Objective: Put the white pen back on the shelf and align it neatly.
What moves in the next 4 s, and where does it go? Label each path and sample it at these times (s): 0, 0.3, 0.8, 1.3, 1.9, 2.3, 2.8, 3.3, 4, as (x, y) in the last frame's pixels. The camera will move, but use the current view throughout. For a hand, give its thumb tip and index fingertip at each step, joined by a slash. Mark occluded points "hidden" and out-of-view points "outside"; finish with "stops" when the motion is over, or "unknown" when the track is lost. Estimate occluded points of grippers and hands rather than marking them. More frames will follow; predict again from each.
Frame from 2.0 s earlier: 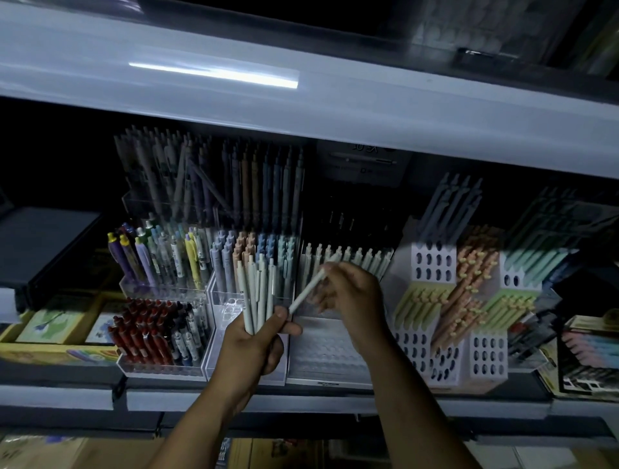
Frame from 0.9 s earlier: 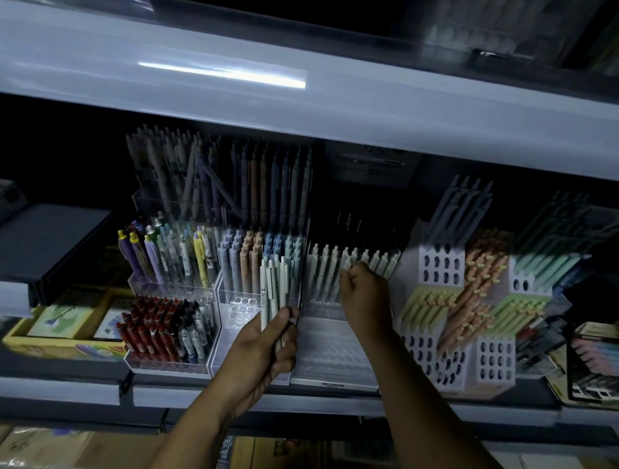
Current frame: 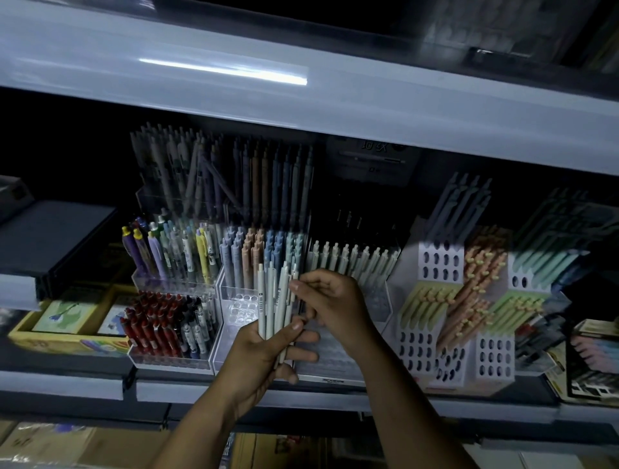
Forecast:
small bunch of white pens: (274, 304) (268, 301) (269, 296) (273, 294) (278, 295) (282, 292) (282, 292) (280, 296) (278, 296)
white pen: (290, 302) (302, 291) (352, 273) (361, 268) (355, 273) (355, 272) hidden hidden hidden
white pen: hidden hidden hidden hidden hidden hidden (300, 287) (330, 279) (367, 269)
left hand: (300, 325)/(307, 320) (290, 315)/(295, 315) (287, 309)/(300, 307) (291, 313)/(304, 310) (297, 315)/(310, 305) (299, 310)/(314, 306) (297, 302)/(315, 310) (299, 311)/(310, 311) (295, 310)/(309, 313)
right hand: (295, 283)/(295, 288) (316, 277)/(309, 282) (370, 261)/(367, 266) (377, 259)/(375, 273) (356, 265)/(361, 277) (355, 265)/(361, 278) (312, 277)/(313, 284) (349, 260)/(344, 266) (378, 256)/(375, 263)

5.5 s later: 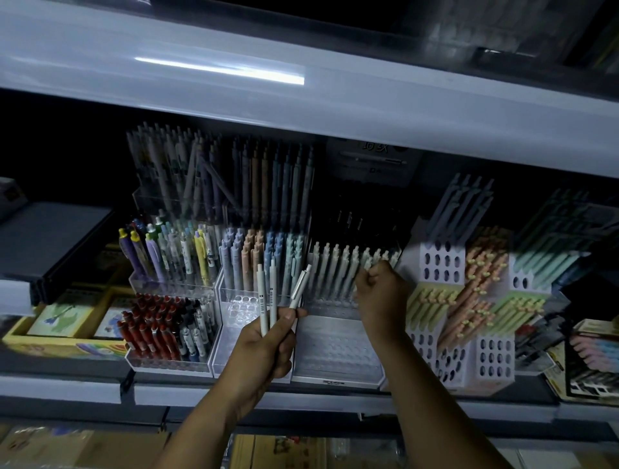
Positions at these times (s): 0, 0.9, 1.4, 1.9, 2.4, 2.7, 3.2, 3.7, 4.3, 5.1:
small bunch of white pens: (274, 301) (273, 300) (271, 299) (280, 298) (290, 293) (286, 297) (289, 296) (290, 299) (295, 299) hidden
white pen: (299, 291) (299, 289) (298, 289) (306, 287) (329, 284) (374, 269) (378, 272) (375, 274) hidden hidden
white pen: hidden hidden hidden hidden hidden hidden hidden hidden (305, 292) (393, 276)
left hand: (290, 315)/(305, 316) (290, 314)/(305, 315) (287, 315)/(302, 315) (293, 312)/(308, 314) (318, 306)/(329, 310) (302, 313)/(318, 316) (299, 318)/(317, 320) (300, 318)/(316, 319) (307, 317)/(320, 319) (305, 321)/(322, 324)
right hand: (366, 273)/(370, 285) (367, 276)/(373, 287) (365, 274)/(371, 286) (361, 277)/(370, 285) (330, 279)/(329, 294) (388, 260)/(382, 265) (385, 264)/(386, 277) (377, 271)/(378, 286) (339, 282)/(342, 293) (407, 265)/(404, 274)

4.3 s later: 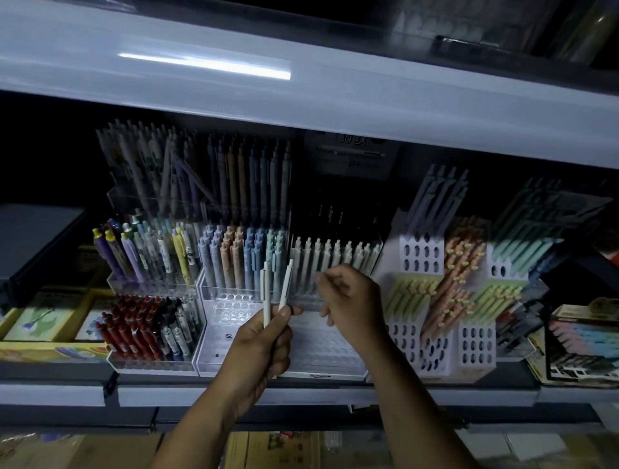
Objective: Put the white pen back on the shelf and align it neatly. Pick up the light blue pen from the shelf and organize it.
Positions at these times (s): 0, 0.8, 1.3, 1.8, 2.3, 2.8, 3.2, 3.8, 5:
white pen: (285, 287) (373, 268) (367, 267) (367, 267) hidden hidden hidden hidden hidden
white pen: (266, 296) (273, 299) (275, 300) (282, 291) (300, 295) (319, 297) (383, 260) (373, 265) hidden
left hand: (287, 312)/(301, 313) (286, 316)/(303, 318) (286, 317)/(304, 320) (287, 309)/(308, 318) (305, 310)/(311, 330) (321, 311)/(328, 323) (299, 316)/(302, 321) (295, 311)/(297, 313) (241, 300)/(244, 300)
right hand: (320, 276)/(322, 287) (386, 257)/(384, 266) (374, 264)/(375, 274) (370, 265)/(372, 274) (306, 279)/(310, 285) (340, 268)/(337, 274) (401, 240)/(396, 252) (383, 256)/(384, 267) (277, 286)/(283, 280)

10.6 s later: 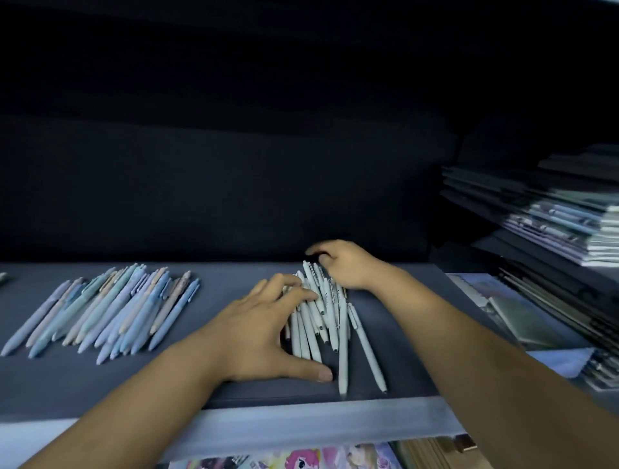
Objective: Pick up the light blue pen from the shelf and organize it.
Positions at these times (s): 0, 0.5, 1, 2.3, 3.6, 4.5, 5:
large bunch of white pens: (319, 314) (322, 320) (331, 316) (299, 306) (307, 293) (310, 263) (308, 278)
left hand: (331, 378)/(325, 291) (348, 386)/(358, 354) (344, 328)/(334, 298) (323, 325)/(297, 272) (308, 319)/(299, 280) (330, 276)/(325, 253) (323, 319)/(321, 307)
right hand: (325, 254)/(308, 252) (329, 267)/(304, 274) (358, 321)/(363, 310) (340, 290)/(339, 288) (354, 274)/(345, 276) (285, 225)/(295, 211) (286, 234)/(295, 194)

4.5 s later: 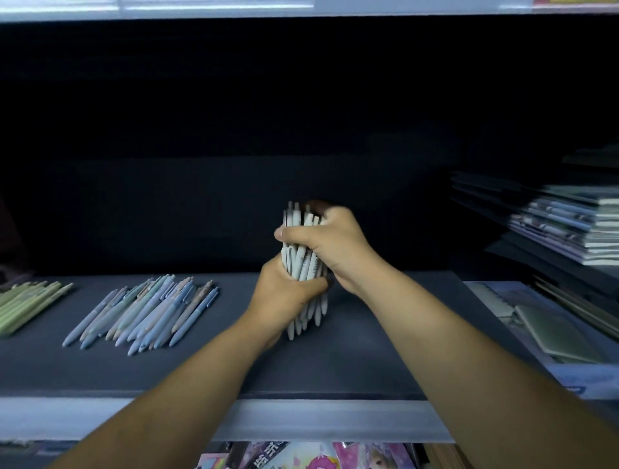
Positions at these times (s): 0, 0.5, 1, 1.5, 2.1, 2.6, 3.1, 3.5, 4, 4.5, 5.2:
large bunch of white pens: (304, 269) (301, 283) (298, 288) (301, 294) (311, 282) (388, 314) outside hidden hidden hidden hidden
left hand: (326, 281)/(321, 260) (320, 323)/(320, 311) (315, 317)/(314, 306) (324, 326)/(324, 307) (331, 330)/(338, 313) (407, 371)/(384, 366) unknown
right hand: (278, 234)/(289, 221) (276, 242)/(285, 206) (273, 240)/(295, 213) (282, 263)/(288, 238) (295, 244)/(305, 226) (450, 247)/(444, 256) unknown

